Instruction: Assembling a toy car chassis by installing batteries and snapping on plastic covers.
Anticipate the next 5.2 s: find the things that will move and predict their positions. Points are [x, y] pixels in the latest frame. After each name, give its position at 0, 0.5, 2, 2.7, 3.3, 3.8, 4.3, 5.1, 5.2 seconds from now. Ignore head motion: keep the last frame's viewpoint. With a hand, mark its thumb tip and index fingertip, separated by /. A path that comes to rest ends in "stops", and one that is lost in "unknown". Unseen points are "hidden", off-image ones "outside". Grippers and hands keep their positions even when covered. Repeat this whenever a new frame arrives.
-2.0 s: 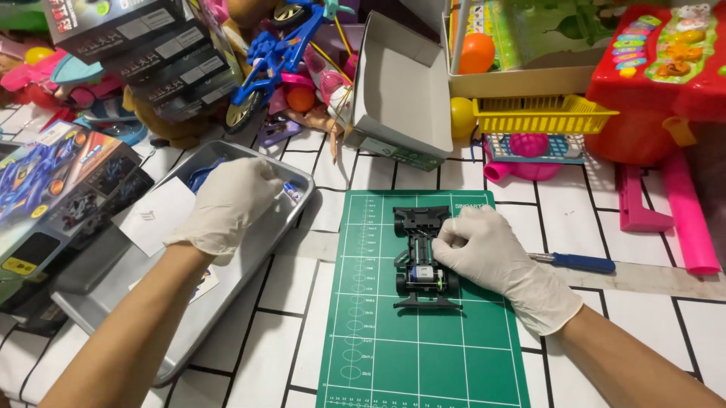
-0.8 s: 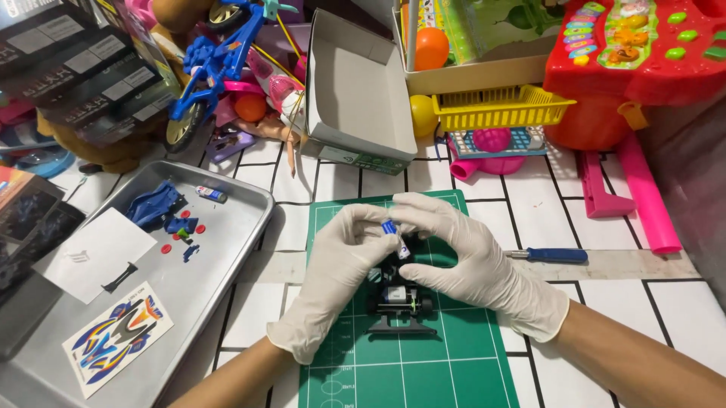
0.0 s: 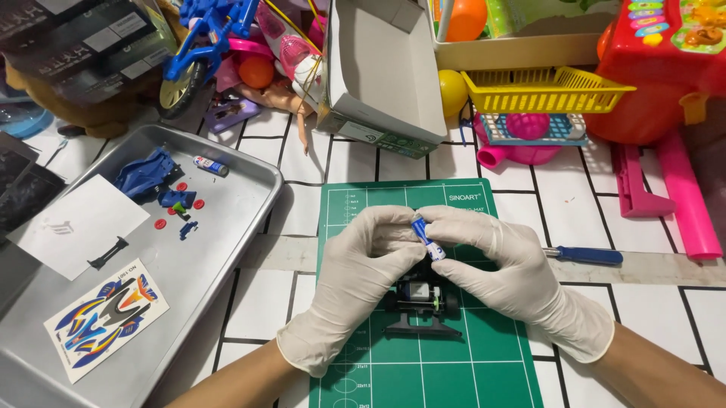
black toy car chassis: [421, 283] [421, 283] [401, 251] [408, 260] [409, 258] [408, 261] [403, 266] [410, 265] [410, 267]
blue and white AA battery: [428, 239] [444, 222] [424, 243] [420, 249] [418, 240] [418, 242] [416, 257] hidden hidden
left hand: [430, 252]/[413, 213] [399, 235]/[378, 181] [402, 220]/[391, 199] [401, 235]/[405, 213] [399, 234]/[404, 213] [400, 234]/[403, 224] [394, 242]/[391, 235] [386, 235]/[408, 212] [396, 231]/[405, 207]
right hand: [429, 261]/[427, 227] [437, 251]/[439, 215] [437, 246]/[431, 240] [426, 262]/[420, 268] [434, 261]/[418, 258] [432, 264]/[417, 262] [438, 281]/[421, 279] [460, 254]/[422, 239] [456, 248]/[414, 232]

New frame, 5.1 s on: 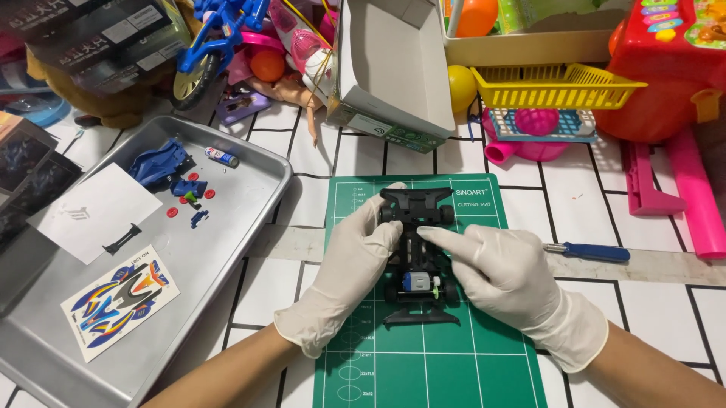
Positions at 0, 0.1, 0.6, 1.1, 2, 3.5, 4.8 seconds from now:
black toy car chassis: [417, 256] [417, 258] [417, 259] [418, 260] [419, 258] [418, 256] [436, 261]
blue and white AA battery: hidden hidden hidden hidden [468, 216] [423, 236] [442, 252]
left hand: [393, 227]/[416, 205] [403, 223]/[413, 200] [405, 228]/[406, 225] [403, 229]/[404, 222] [405, 229]/[410, 224] [405, 225]/[408, 222] [408, 208]/[375, 146]
right hand: [467, 247]/[429, 230] [463, 241]/[422, 224] [458, 251]/[419, 221] [458, 237]/[431, 221] [479, 213]/[452, 195] [442, 260]/[429, 252] [440, 254]/[447, 169]

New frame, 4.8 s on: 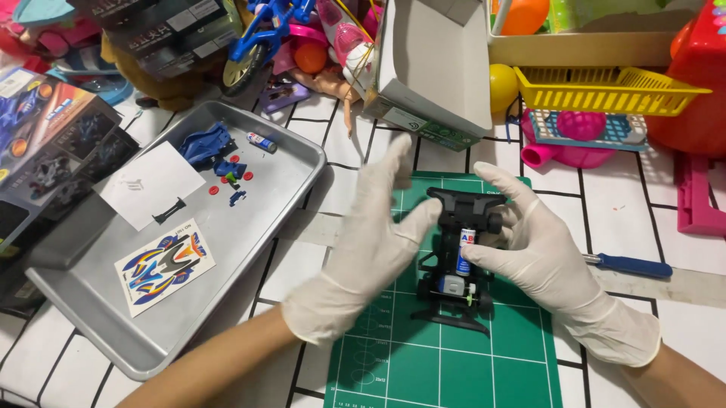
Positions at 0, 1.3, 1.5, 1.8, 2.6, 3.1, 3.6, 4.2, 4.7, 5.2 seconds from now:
blue and white AA battery: [261, 142] [325, 143] [416, 211] [433, 220] [448, 252] [451, 243] [453, 246] stops
left hand: [434, 202]/[406, 140] [337, 178]/[327, 120] [415, 246]/[425, 179] [410, 226]/[435, 204] [445, 252]/[447, 226] [458, 255]/[457, 217] [452, 255]/[461, 223] [453, 271]/[464, 252] [445, 277]/[457, 241] [452, 267]/[456, 229]

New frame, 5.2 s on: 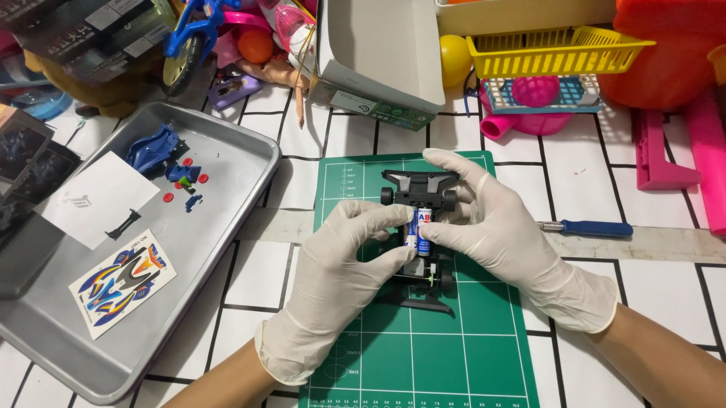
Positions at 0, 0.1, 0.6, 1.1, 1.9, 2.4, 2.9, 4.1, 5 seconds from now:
black toy car chassis: [419, 243] [418, 243] [420, 244] [419, 246] [416, 251] [415, 257] stops
blue and white AA battery: [424, 230] [424, 230] [427, 230] [425, 233] [422, 241] [421, 248] stops
blue and white AA battery: [412, 230] [411, 230] [410, 228] [410, 233] [407, 239] [406, 247] stops
left hand: [412, 250]/[410, 211] [411, 250]/[408, 216] [413, 249]/[382, 200] [414, 249]/[372, 182] [418, 258]/[399, 199] [418, 266]/[399, 208] [419, 268]/[400, 214] [419, 270]/[403, 216] [416, 271]/[406, 216]
right hand: [422, 232]/[425, 156] [422, 231]/[425, 156] [425, 227]/[426, 153] [424, 233]/[423, 158] [419, 241]/[419, 162] [419, 250]/[419, 162] [419, 255]/[416, 189] [415, 254]/[418, 190] [413, 253]/[416, 189]

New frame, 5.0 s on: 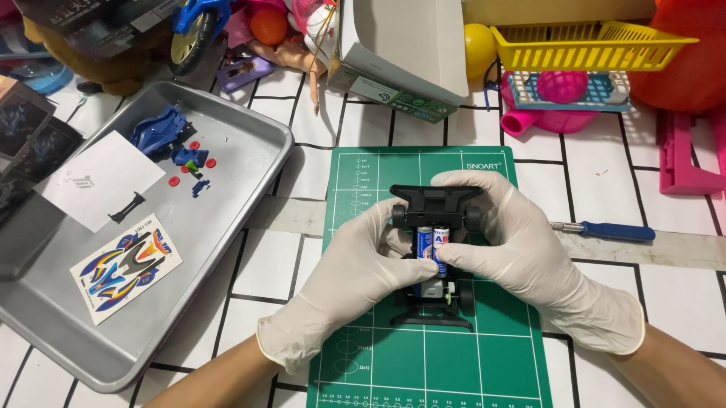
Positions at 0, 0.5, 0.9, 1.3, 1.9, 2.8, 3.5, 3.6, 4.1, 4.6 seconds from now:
black toy car chassis: [433, 256] [430, 257] [433, 257] [433, 257] [434, 259] [419, 246] [424, 256] [425, 258] [430, 263] [432, 262]
blue and white AA battery: [441, 250] [440, 250] [441, 251] [442, 251] [442, 252] [433, 232] [438, 241] [439, 243] [438, 233] [435, 247]
left hand: [437, 269]/[425, 212] [435, 269]/[426, 211] [437, 268]/[425, 213] [438, 270]/[424, 212] [436, 271]/[423, 214] [432, 255]/[409, 170] [429, 267]/[398, 175] [424, 267]/[374, 165] [426, 271]/[419, 200] [424, 262]/[410, 199]
right hand: [435, 251]/[440, 184] [434, 251]/[439, 184] [435, 253]/[439, 185] [437, 254]/[441, 189] [437, 257]/[441, 191] [434, 236]/[436, 199] [440, 251]/[426, 190] [436, 252]/[422, 199] [436, 236]/[428, 204] [429, 244]/[417, 224]

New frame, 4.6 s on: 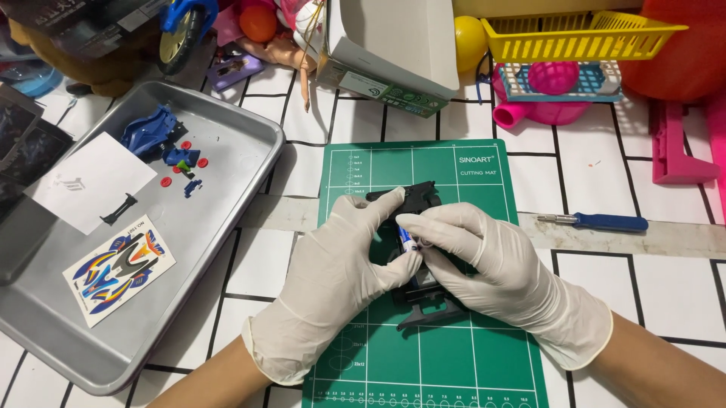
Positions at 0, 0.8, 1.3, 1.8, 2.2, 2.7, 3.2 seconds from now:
blue and white AA battery: [408, 240] [407, 226] [410, 225] [417, 252] [405, 238] [406, 234] [406, 230]
left hand: [416, 257]/[402, 194] [418, 258]/[382, 161] [416, 251]/[376, 184] [418, 261]/[413, 189] [407, 242]/[410, 178] [426, 265]/[407, 178] [409, 248]/[412, 199]
right hand: [421, 239]/[407, 218] [438, 241]/[384, 229] [419, 253]/[387, 229] [426, 246]/[403, 218] [421, 247]/[416, 207] [416, 262]/[403, 232] [423, 247]/[426, 210]

